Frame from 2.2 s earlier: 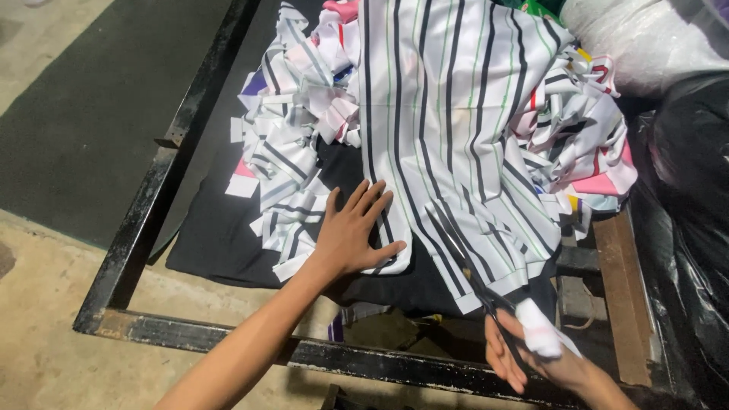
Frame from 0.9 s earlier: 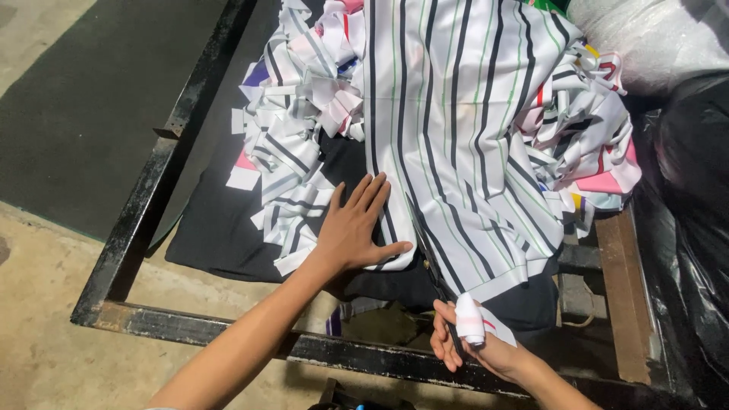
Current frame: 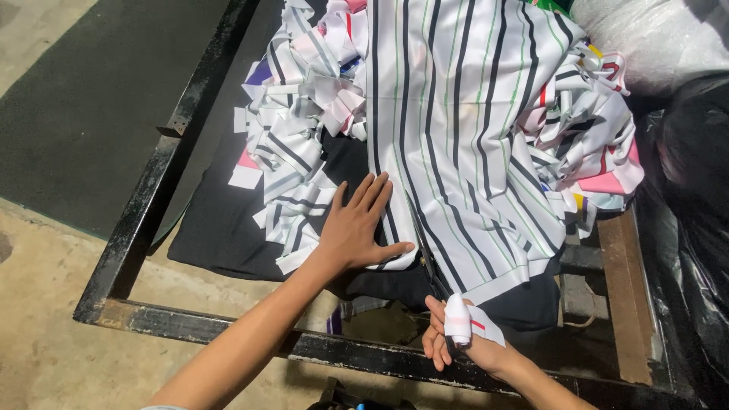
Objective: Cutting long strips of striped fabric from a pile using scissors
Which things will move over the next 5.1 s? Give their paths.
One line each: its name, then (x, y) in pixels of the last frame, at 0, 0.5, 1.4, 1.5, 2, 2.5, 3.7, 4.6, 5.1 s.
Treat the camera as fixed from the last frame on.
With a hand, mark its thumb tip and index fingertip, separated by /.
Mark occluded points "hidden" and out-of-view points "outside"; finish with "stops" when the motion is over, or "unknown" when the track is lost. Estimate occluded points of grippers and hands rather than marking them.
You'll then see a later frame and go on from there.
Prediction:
large black scissors: (427, 261) (423, 254) (424, 252) (425, 251) (422, 248) (419, 237) (416, 230) (417, 223) (415, 216)
right hand: (427, 302)/(441, 353) (428, 301)/(423, 342) (418, 290)/(431, 344) (418, 288)/(433, 342) (417, 288)/(433, 332) (425, 277)/(433, 311) (407, 263)/(424, 307) (417, 256)/(434, 294) (420, 248)/(426, 284)

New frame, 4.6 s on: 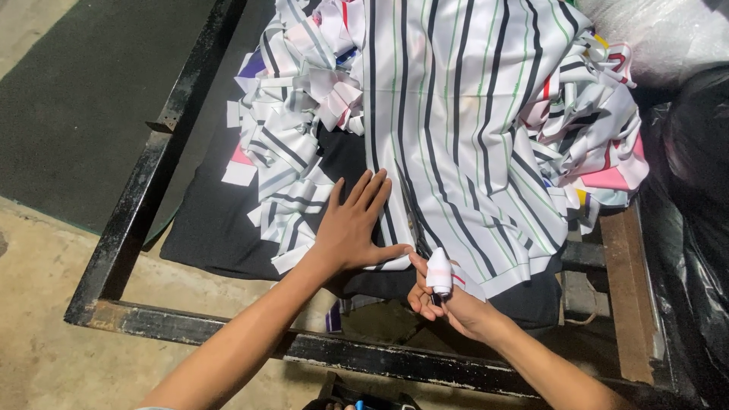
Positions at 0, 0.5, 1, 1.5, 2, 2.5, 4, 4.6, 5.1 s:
large black scissors: (416, 223) (414, 216) (412, 214) (410, 207) (410, 204) (411, 205) (509, 199) (524, 222) (476, 292)
white fabric with black and green stripes: (458, 125) (458, 125) (456, 125) (457, 125) (457, 125) (456, 126) (481, 129) (471, 144) (470, 143)
left hand: (409, 249)/(390, 178) (408, 249)/(390, 179) (407, 248)/(389, 179) (406, 246)/(389, 180) (409, 251)/(389, 183) (410, 250)/(389, 183) (415, 240)/(416, 198) (398, 290)/(400, 237) (413, 240)/(413, 185)
right hand: (416, 257)/(432, 296) (418, 249)/(424, 286) (410, 246)/(422, 284) (408, 239)/(419, 277) (416, 229)/(420, 269) (404, 240)/(419, 278) (502, 248)/(501, 277) (520, 266)/(519, 293) (506, 340)/(505, 370)

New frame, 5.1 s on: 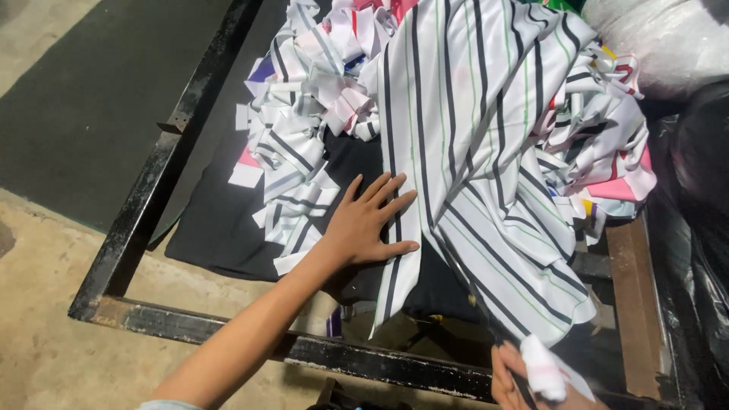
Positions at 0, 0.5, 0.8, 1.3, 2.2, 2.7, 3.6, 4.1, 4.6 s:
large black scissors: (477, 301) (442, 286) (440, 277) (462, 277) (449, 268) (451, 268) (449, 256) stops
left hand: (415, 246)/(416, 192) (412, 253)/(408, 187) (412, 247)/(408, 187) (426, 257)/(409, 183) stops
right hand: (507, 351)/(506, 382) (457, 324)/(456, 364) (444, 319)/(452, 354) (482, 324)/(467, 331) (424, 322)/(463, 341) (438, 326)/(466, 340) (424, 305)/(461, 327) stops

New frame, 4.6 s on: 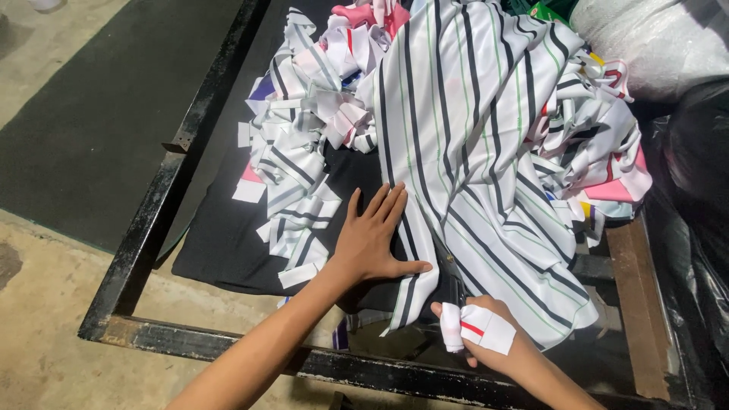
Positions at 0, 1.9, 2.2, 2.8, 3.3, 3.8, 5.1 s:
large black scissors: (450, 261) (456, 318) (481, 208) (507, 204) (497, 211) (496, 208) (512, 267)
white fabric with black and green stripes: (472, 159) (475, 157) (473, 158) (483, 154) (486, 157) (479, 160) (486, 157)
left hand: (429, 268)/(406, 189) (424, 267)/(405, 189) (411, 268)/(393, 192) (341, 253)/(356, 232) (306, 194)/(274, 218) (400, 242)/(399, 206) (427, 248)/(415, 185)
right hand: (430, 306)/(469, 329) (519, 355)/(513, 362) (481, 250)/(487, 294) (491, 253)/(503, 275) (483, 260)/(505, 282) (489, 264)/(504, 283) (543, 317)/(523, 325)

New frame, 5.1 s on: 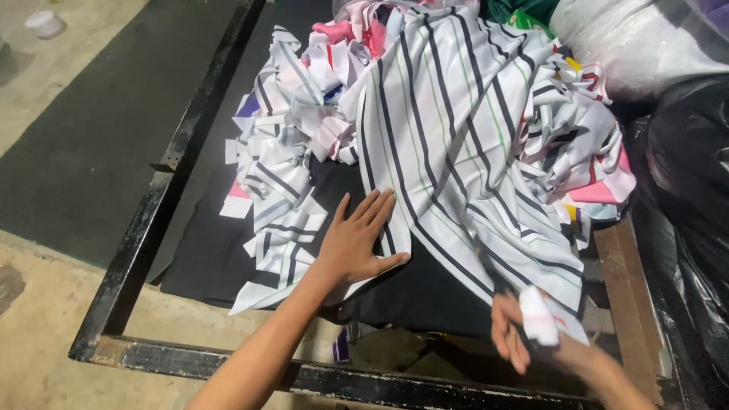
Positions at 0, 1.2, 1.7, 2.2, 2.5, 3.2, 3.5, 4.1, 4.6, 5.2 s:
large black scissors: (492, 273) (432, 278) (449, 287) (439, 285) (438, 291) (429, 290) (431, 291) (430, 283) stops
right hand: (522, 323)/(506, 331) (440, 323)/(449, 359) (464, 349)/(475, 387) (448, 327)/(468, 374) (437, 331)/(467, 380) (409, 341)/(440, 368) (412, 342)/(441, 369) (426, 329)/(456, 383) (434, 325)/(455, 379) (434, 323)/(451, 370)

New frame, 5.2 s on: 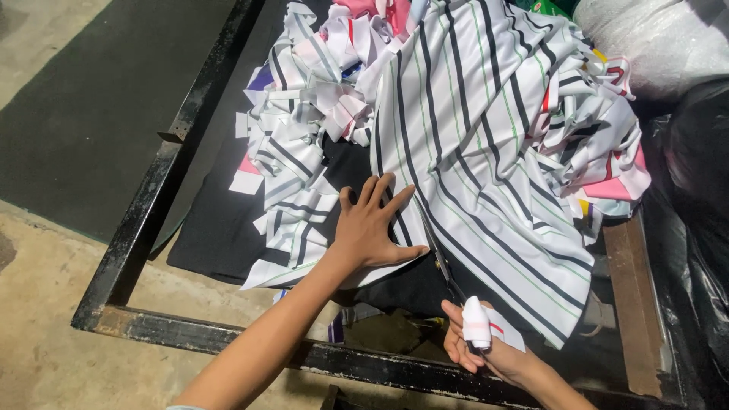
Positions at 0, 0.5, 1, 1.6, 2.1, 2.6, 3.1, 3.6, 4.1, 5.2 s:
large black scissors: (442, 264) (440, 264) (439, 257) (439, 256) (448, 251) (479, 263) (461, 265) (454, 295) (509, 197) (496, 182)
left hand: (424, 250)/(413, 185) (424, 251)/(405, 180) (425, 252)/(396, 177) (426, 251)/(396, 177) (422, 249)/(399, 179) (425, 246)/(434, 212) (410, 219)/(416, 212) (387, 200)/(395, 196) (409, 221)/(423, 212) (429, 214)/(436, 193)
right hand: (446, 308)/(461, 355) (442, 306)/(461, 355) (440, 299)/(467, 349) (438, 297)/(460, 343) (459, 295)/(458, 331) (501, 309)/(493, 314) (470, 306)/(481, 347) (497, 335)/(505, 368) (519, 236)/(511, 264) (491, 224)/(480, 252)

